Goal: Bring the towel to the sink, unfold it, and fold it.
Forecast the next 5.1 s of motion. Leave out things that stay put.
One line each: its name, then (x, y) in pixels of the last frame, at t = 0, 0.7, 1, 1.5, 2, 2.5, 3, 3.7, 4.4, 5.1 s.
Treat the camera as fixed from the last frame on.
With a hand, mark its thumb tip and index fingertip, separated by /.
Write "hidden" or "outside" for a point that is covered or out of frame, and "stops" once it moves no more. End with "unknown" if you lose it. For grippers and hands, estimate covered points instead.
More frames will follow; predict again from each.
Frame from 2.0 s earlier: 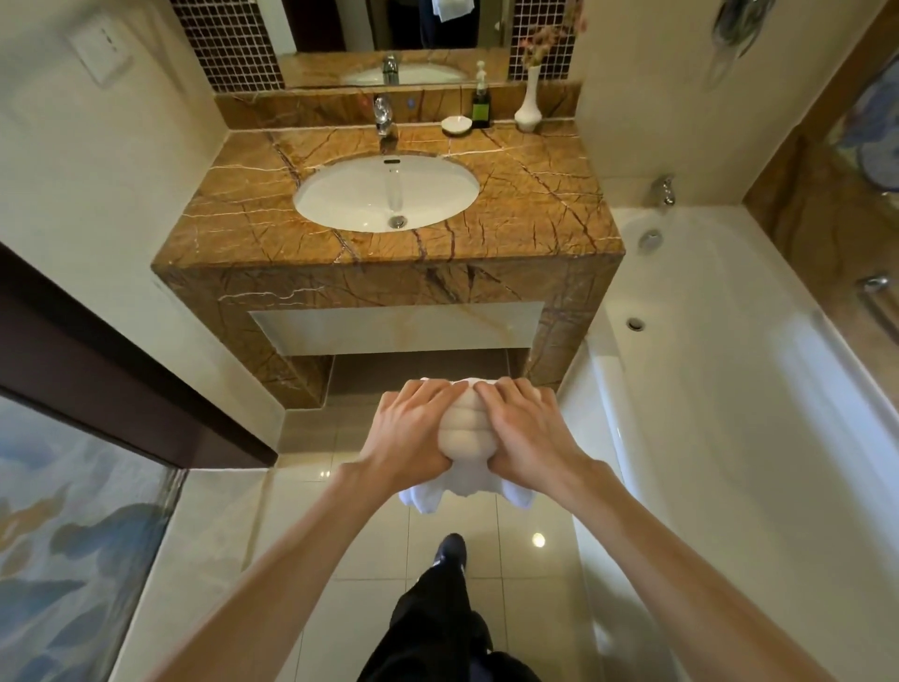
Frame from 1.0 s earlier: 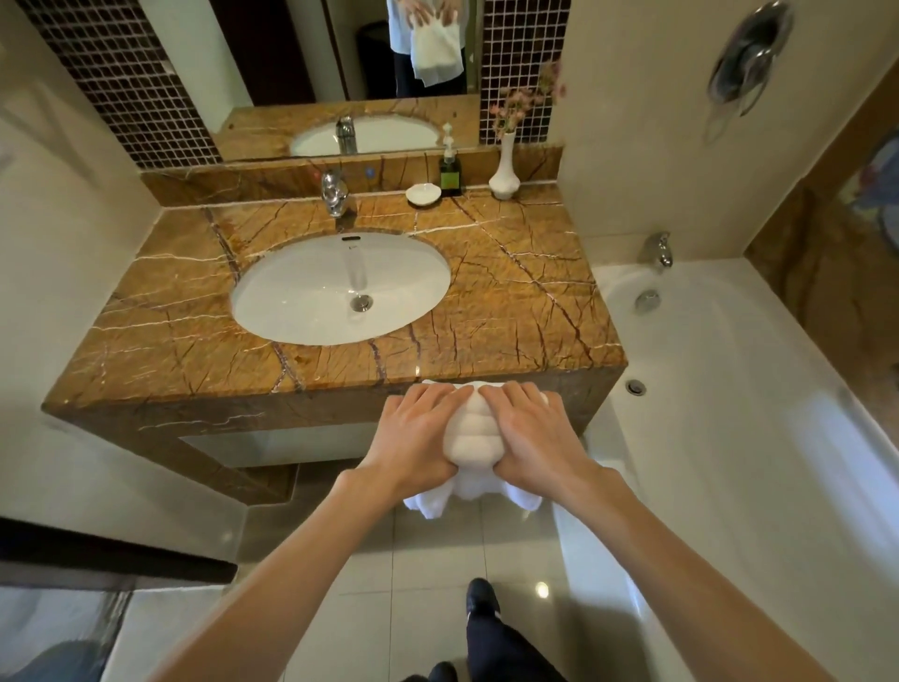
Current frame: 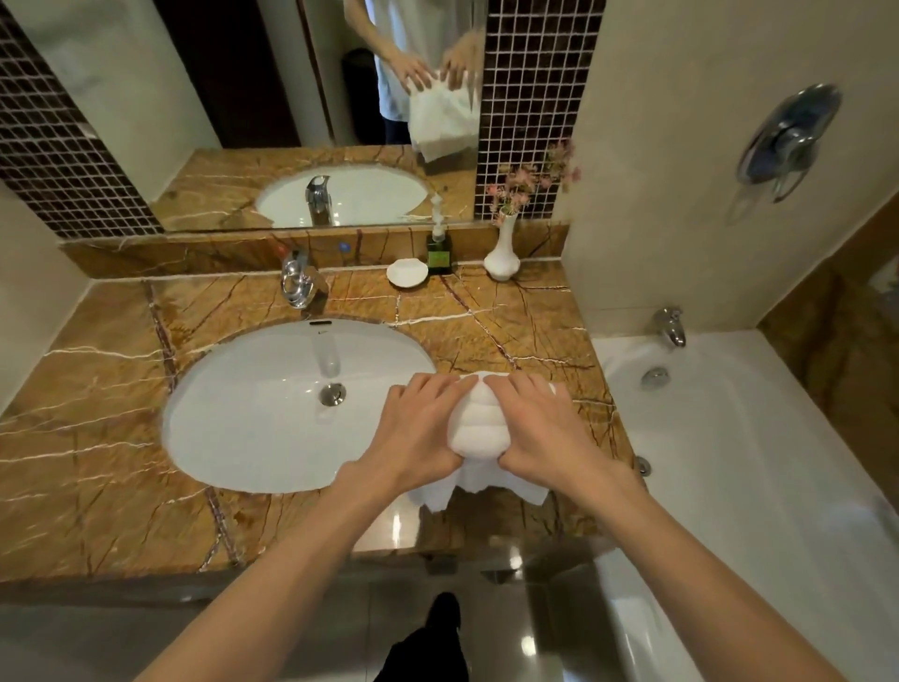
white hand towel: (479, 416) (491, 323) (511, 277) (504, 328) (512, 332) (510, 334) (510, 329) (463, 296) (251, 338) (61, 377)
stack of folded white towels: (479, 440) (491, 338) (512, 289) (506, 341) (514, 346) (513, 358) (513, 358) (513, 358) (513, 358) hidden
left hand: (467, 451)/(470, 376) (478, 346)/(485, 286) (495, 308)/(502, 247) (487, 404)/(498, 344) (519, 343)/(512, 315) (518, 356)/(511, 326) (515, 368)/(507, 329) (435, 292)/(442, 265) (193, 299)/(188, 294) outside
right hand: (499, 444)/(484, 379) (505, 346)/(494, 289) (525, 301)/(520, 254) (536, 392)/(521, 346) (518, 367)/(521, 330) (512, 379)/(517, 332) (525, 355)/(520, 334) (469, 285)/(466, 273) (243, 287)/(259, 284) (93, 413)/(83, 348)

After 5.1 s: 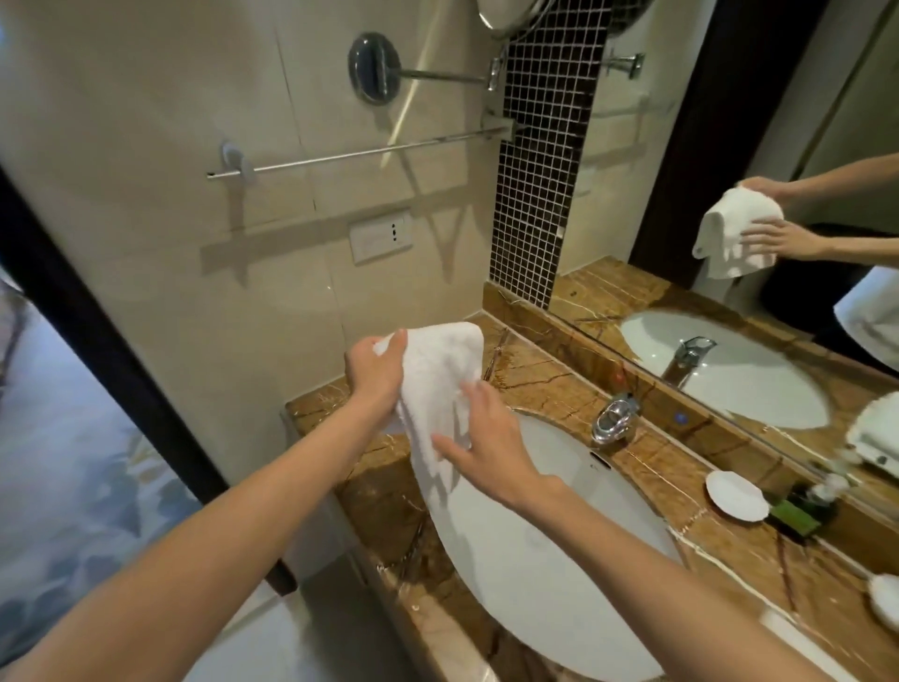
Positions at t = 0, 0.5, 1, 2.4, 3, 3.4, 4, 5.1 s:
white hand towel: (435, 394) (402, 398) (412, 432) (387, 350) (386, 242) (385, 232) (402, 259) (416, 363)
left hand: (399, 330)/(397, 348) (373, 331)/(368, 348) (375, 353)/(384, 385) (338, 182)/(347, 182) outside outside outside (370, 248)/(374, 248)
right hand: (431, 433)/(459, 384) (434, 418)/(431, 423) (424, 279)/(414, 287) (433, 184)/(433, 185) outside outside outside (436, 222)/(436, 242)

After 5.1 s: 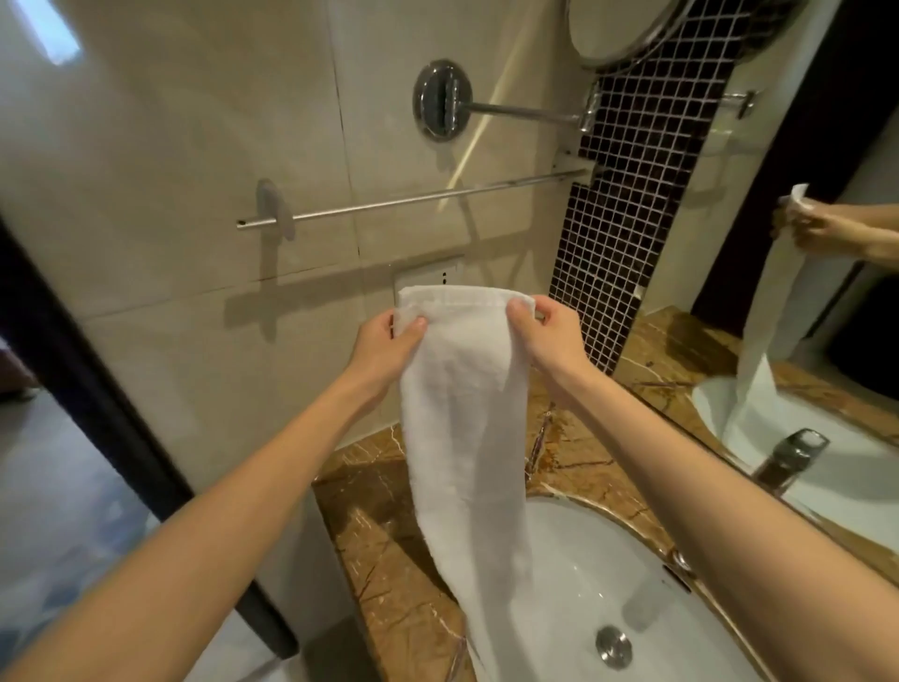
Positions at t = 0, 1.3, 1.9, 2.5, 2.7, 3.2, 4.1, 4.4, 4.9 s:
white hand towel: (471, 471) outside hidden outside outside outside (470, 607) (441, 603) (446, 594)

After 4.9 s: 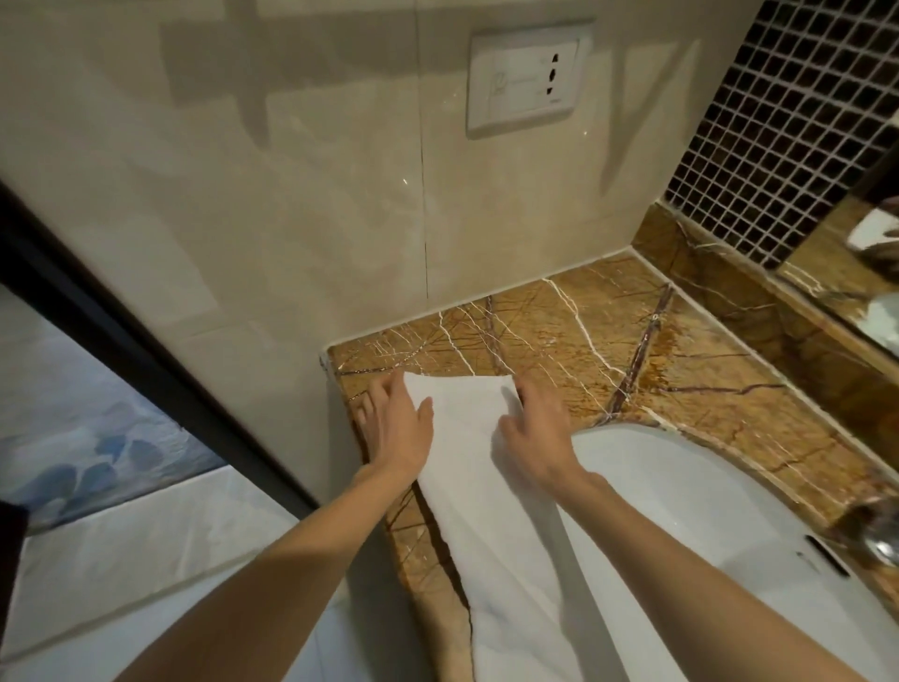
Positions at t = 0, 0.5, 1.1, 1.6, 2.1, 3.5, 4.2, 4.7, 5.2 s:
white hand towel: (506, 534) (491, 569) stops
left hand: (426, 396)/(399, 370) (483, 435)/(472, 389) (491, 463)/(483, 405) (512, 559)/(491, 479) (534, 589)/(517, 510) outside/(532, 617) outside/(546, 599) outside/(534, 595) outside
right hand: (509, 414)/(513, 379) (481, 437)/(485, 392) (497, 465)/(498, 418) (534, 539)/(552, 491) (547, 574)/(563, 535) outside outside outside outside

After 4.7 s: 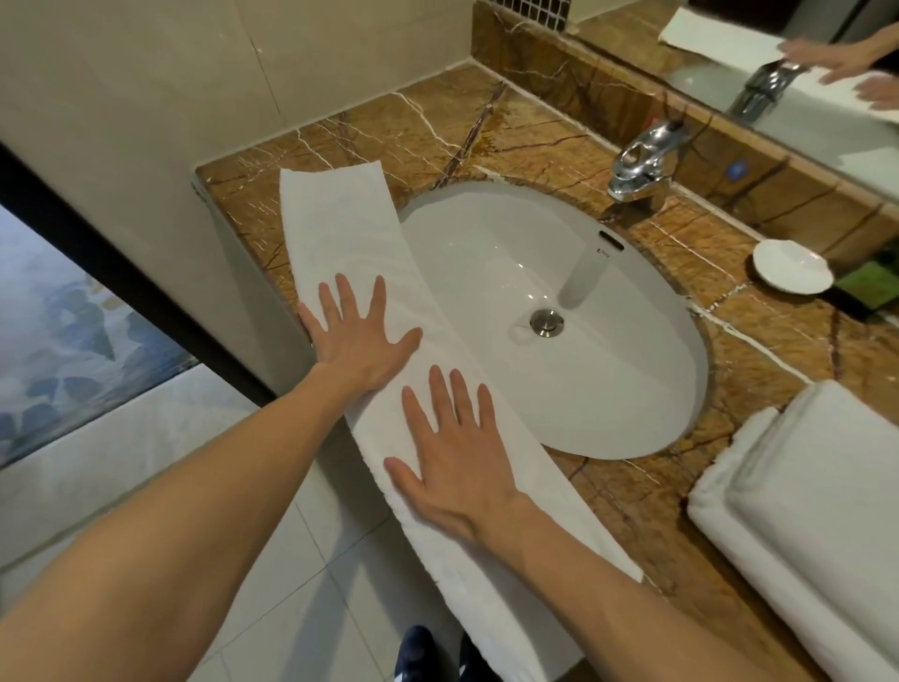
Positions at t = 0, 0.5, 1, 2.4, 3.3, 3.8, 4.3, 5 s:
white hand towel: (829, 513) (829, 513) (743, 493) (754, 315) (610, 198) (613, 201) hidden hidden
left hand: (419, 324)/(376, 275) (614, 308)/(615, 243) (886, 433)/(839, 444) (803, 199)/outside unknown
right hand: (387, 453)/(408, 382) (606, 396)/(620, 347) outside outside outside/(743, 88) unknown

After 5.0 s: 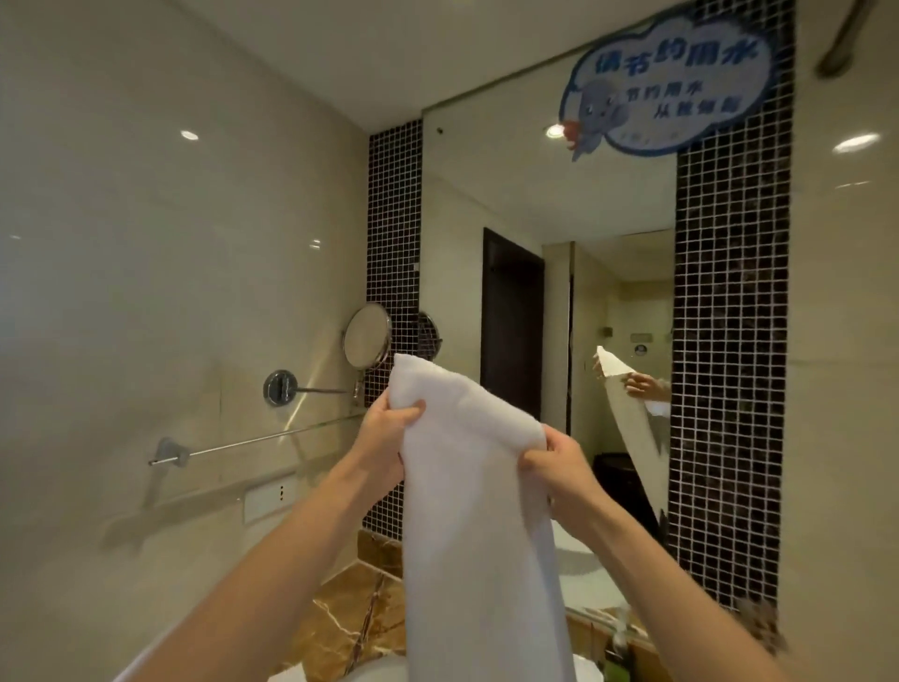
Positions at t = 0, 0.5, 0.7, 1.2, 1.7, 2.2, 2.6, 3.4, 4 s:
white hand towel: (478, 520) (394, 631) (370, 646) (310, 681) outside outside outside outside outside
left hand: (433, 408)/(436, 386) (359, 537)/(361, 519) (331, 549)/(331, 536) (262, 593)/(266, 588) (236, 649)/(231, 659) outside (239, 681)/(236, 681) (252, 669)/(235, 670) outside
right hand: (519, 471)/(503, 437) (423, 548)/(411, 529) (388, 535)/(379, 538) (318, 604)/(312, 595) (299, 637)/(295, 654) (283, 666)/(290, 665) (293, 653)/(296, 662) (293, 673)/(308, 649) outside

